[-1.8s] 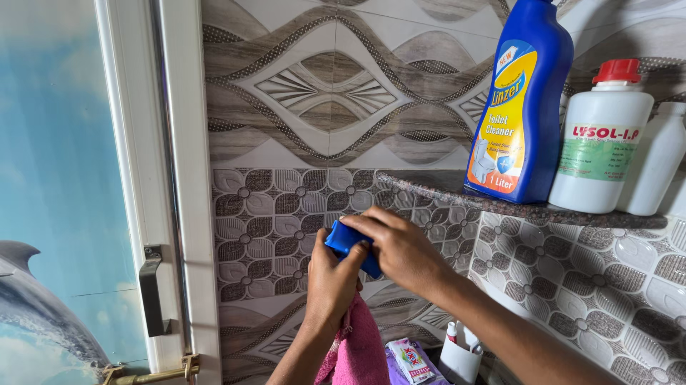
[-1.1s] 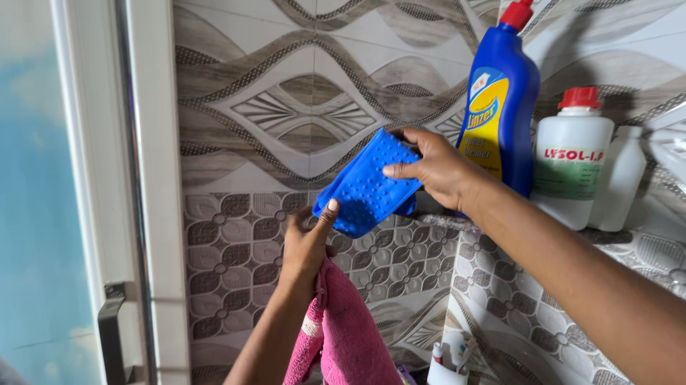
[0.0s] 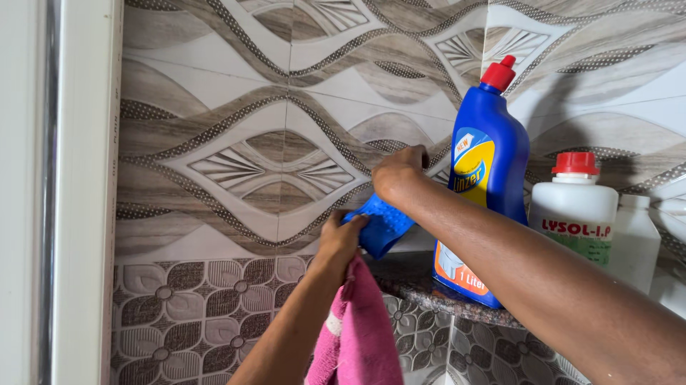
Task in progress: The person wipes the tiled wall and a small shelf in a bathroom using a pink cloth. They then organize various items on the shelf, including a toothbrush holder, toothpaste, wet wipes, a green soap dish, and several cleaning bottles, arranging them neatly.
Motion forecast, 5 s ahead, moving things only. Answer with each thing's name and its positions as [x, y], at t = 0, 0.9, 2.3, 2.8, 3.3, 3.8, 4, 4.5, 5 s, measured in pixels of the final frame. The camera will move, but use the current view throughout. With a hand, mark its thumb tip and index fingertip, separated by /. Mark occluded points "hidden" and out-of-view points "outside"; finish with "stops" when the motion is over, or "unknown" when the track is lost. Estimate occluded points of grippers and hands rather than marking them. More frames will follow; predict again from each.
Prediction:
pink cloth: [357, 332] [343, 343] outside outside outside outside outside outside outside
blue silicone scrubber: [383, 222] [388, 247] stops
small white bottle: [632, 244] [632, 244] [632, 244] [632, 244] [625, 244] [620, 241] [615, 244] [600, 245] [600, 245]
left hand: [364, 217]/[356, 215] [380, 226]/[343, 225] [435, 338]/[407, 268] [502, 361]/[499, 292] [561, 345]/[503, 282] [584, 368]/[531, 289] [543, 367]/[501, 287] [527, 353]/[484, 275] [452, 304]/[430, 258]
right hand: [393, 188]/[392, 179] [391, 213]/[391, 212] [495, 308]/[512, 275] [640, 339]/[645, 316] [599, 312]/[607, 273] [611, 317]/[617, 279] [628, 289]/[677, 256] [625, 303]/[654, 265] [516, 343]/[520, 290]

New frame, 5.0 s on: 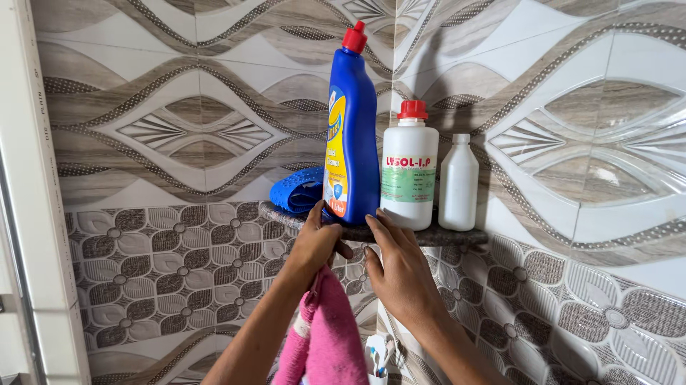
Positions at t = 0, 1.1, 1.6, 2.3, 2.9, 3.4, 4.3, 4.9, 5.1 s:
pink cloth: [325, 334] [284, 319] [296, 338] [396, 365] [406, 374] [423, 371] [445, 345] [432, 358] outside
blue toilet cleaner bottle: [350, 132] [348, 133] [344, 132] [355, 208] stops
left hand: [338, 229]/[333, 199] [303, 231]/[328, 212] [308, 232]/[309, 208] [402, 256]/[368, 215] [413, 259]/[395, 218] [401, 252]/[407, 235] [381, 344]/[381, 332] outside/[314, 380] outside/[323, 361]
right hand: [367, 249]/[374, 213] [358, 237]/[369, 205] [357, 238]/[363, 205] [448, 241]/[450, 221] [467, 232]/[471, 211] [420, 351]/[430, 290] [433, 282]/[427, 268] [413, 299]/[411, 308] [383, 323]/[370, 310]

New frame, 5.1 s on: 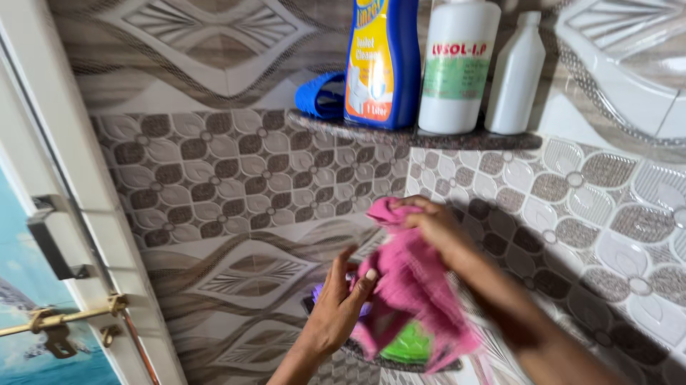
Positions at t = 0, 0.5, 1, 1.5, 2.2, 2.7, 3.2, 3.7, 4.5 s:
pink cloth: [413, 287] outside outside outside outside outside outside outside outside
white and pink soap packet: [349, 296] [349, 296] [349, 296] [349, 296] [349, 296] [349, 296] [336, 281] [331, 283] [360, 367]
left hand: [367, 275]/[353, 251] [323, 335]/[326, 344] outside/[338, 382] outside outside/[341, 361] [306, 383]/[304, 338] [323, 376]/[330, 338] [319, 364]/[324, 344] [354, 362]/[355, 377]
right hand: [408, 224]/[395, 213] outside/[353, 359] outside/[437, 366] outside/[417, 348] outside/[365, 361] [344, 343]/[353, 318] [337, 307]/[340, 290] [338, 303]/[343, 286] [381, 350]/[383, 325]

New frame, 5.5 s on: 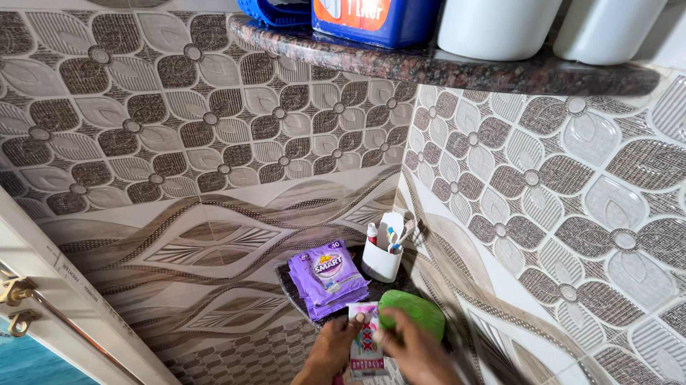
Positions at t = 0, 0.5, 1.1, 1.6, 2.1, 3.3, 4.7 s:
pink cloth: hidden hidden hidden hidden hidden [306, 384] [307, 360]
white and pink soap packet: [366, 336] [354, 324] [359, 317] [357, 326] [366, 321] [357, 313] [357, 313]
green soap box: [413, 315] [411, 309] [411, 309] [401, 306] [411, 314] stops
left hand: [362, 315]/[359, 335] [346, 317]/[337, 313] [348, 350]/[339, 318] [358, 348]/[342, 324] [365, 342]/[343, 328] [302, 307]/[302, 294] [300, 297]/[286, 290]
right hand: [382, 335]/[391, 306] [355, 344]/[364, 331] [353, 333]/[373, 329] [384, 303]/[390, 273] [391, 320]/[398, 281] [330, 276]/[338, 250] [323, 305]/[314, 253]

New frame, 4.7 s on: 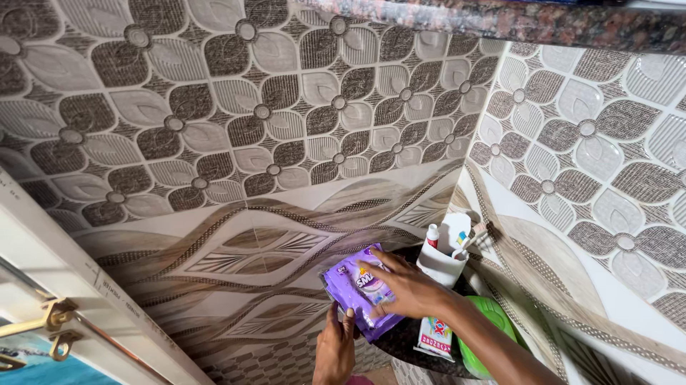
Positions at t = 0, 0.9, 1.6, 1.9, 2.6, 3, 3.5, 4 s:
pink cloth: [359, 381] outside outside outside outside outside outside outside
white and pink soap packet: [435, 335] [435, 335] [443, 334] [450, 329] [452, 325] [446, 327] [444, 336] [435, 335]
left hand: [348, 310]/[329, 300] [381, 361]/[367, 341] [426, 366]/[442, 338] [417, 353]/[438, 325] [446, 353]/[440, 321] [446, 355]/[433, 324] [434, 378]/[428, 339] [412, 352]/[395, 312]
right hand: [377, 321]/[362, 261] [417, 335]/[416, 299] [494, 379]/[478, 338] [488, 377]/[483, 335] [492, 362]/[465, 325] [494, 369]/[466, 328] outside/[480, 339] [427, 352]/[425, 322]

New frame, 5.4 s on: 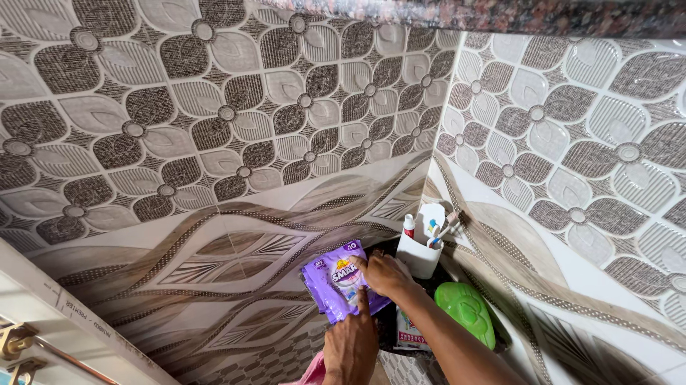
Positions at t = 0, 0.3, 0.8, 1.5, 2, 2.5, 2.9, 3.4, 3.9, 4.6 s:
pink cloth: [312, 372] outside outside outside outside outside outside outside outside outside
left hand: [367, 321]/[355, 286] [356, 330]/[344, 298] [335, 346]/[329, 329] [337, 320]/[333, 318] [332, 307]/[337, 321] outside/[422, 340] [433, 369]/[425, 328] [420, 354]/[419, 320] outside/[451, 366] outside
right hand: [352, 259]/[372, 270] [375, 305]/[377, 279] [395, 343]/[391, 325] [364, 313]/[341, 300] outside/[362, 360] outside/[507, 369] [501, 366]/[495, 317] [482, 345]/[447, 318] [502, 364]/[501, 301] outside

